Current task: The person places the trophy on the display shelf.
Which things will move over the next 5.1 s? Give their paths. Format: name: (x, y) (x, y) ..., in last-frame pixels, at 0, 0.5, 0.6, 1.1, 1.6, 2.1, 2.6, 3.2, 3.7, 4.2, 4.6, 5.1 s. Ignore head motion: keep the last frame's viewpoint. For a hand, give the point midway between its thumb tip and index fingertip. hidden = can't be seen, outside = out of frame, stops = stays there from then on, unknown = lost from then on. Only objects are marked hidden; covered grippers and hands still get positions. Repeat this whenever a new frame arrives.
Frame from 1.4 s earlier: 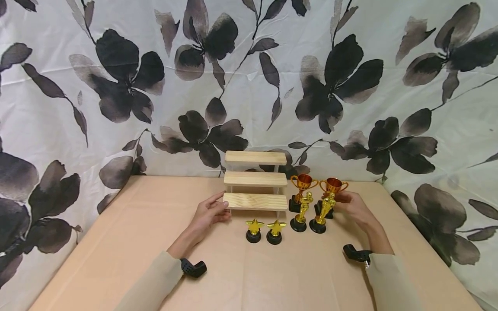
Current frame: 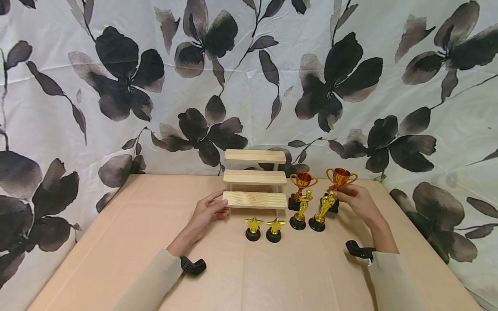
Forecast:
orange-gold cup trophy: (337, 188) (342, 184) (343, 183) (346, 176) (349, 171) (347, 166) (333, 153) (315, 141) (299, 137) (286, 134) (274, 132) (262, 134)
right hand: (339, 190) (342, 185) (343, 184) (345, 178) (348, 174) (348, 168) (333, 154) (317, 144) (302, 139) (288, 136) (278, 134) (266, 136)

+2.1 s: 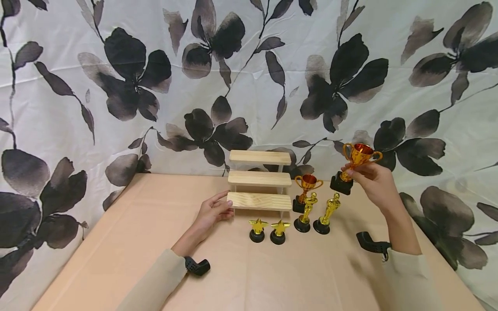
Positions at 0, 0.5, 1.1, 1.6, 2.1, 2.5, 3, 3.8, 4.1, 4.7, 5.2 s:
orange-gold cup trophy: (352, 167) (339, 154) (321, 142) (305, 138) (292, 135) (280, 133) (268, 135) (257, 138) (254, 139) (250, 140) (248, 137)
right hand: (354, 169) (339, 155) (323, 144) (308, 140) (294, 137) (283, 135) (271, 136) (261, 139) (257, 140) (255, 148) (254, 146)

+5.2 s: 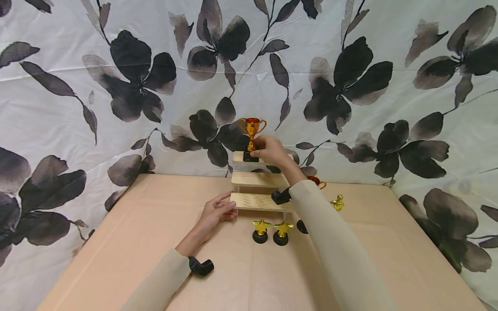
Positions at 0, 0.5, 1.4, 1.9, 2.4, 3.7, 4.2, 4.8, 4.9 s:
gold statuette trophy: (335, 206) (335, 206) (335, 206) (335, 206) (335, 206) (335, 206) (335, 206) (343, 216) (343, 217)
right hand: (257, 148) (258, 148) (284, 141) (304, 147) (332, 168) (337, 214) (335, 219) stops

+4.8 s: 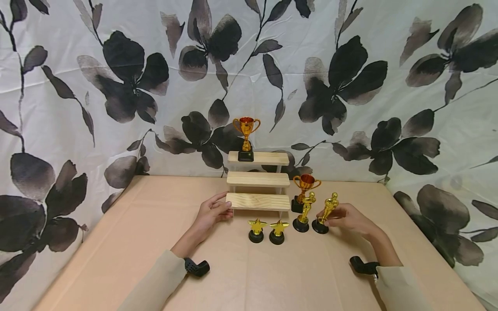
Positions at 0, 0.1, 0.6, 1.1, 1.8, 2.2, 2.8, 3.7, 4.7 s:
gold statuette trophy: (327, 213) (327, 213) (327, 213) (328, 213) (341, 203) (344, 198) (344, 192) (340, 182) (315, 149)
right hand: (328, 220) (328, 219) (327, 218) (328, 220) (339, 209) (342, 204) (343, 199) (337, 189) (314, 160)

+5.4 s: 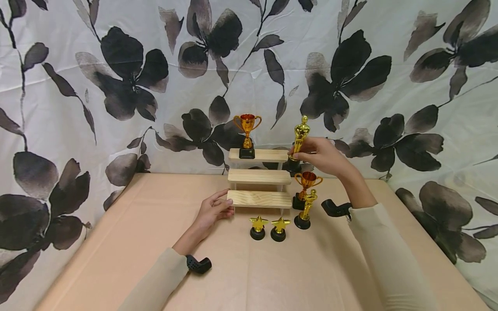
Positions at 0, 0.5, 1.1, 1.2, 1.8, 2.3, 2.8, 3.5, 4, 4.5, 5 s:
gold statuette trophy: (298, 144) (280, 145) (263, 153) (259, 154) (249, 158) (246, 159) stops
right hand: (298, 153) (281, 156) (266, 163) (262, 164) (252, 166) (249, 167) (249, 168) (263, 161) (282, 154) (311, 161) (328, 174)

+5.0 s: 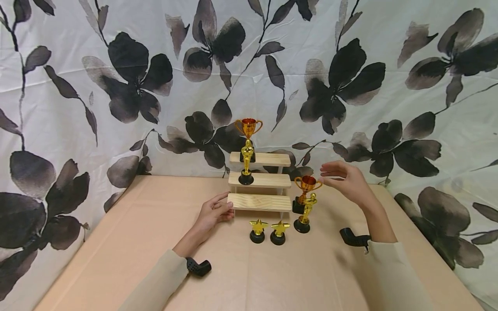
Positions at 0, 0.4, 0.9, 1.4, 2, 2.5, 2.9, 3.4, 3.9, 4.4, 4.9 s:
orange-gold cup trophy: (304, 194) (304, 194) (304, 194) (304, 194) (304, 194) (304, 194) (304, 194) (305, 192) (305, 192) (307, 189) (308, 184)
right hand: (327, 173) (327, 181) (323, 188) (320, 194) (317, 196) (315, 200) (315, 200) (312, 200) (310, 200) (314, 197) (312, 191)

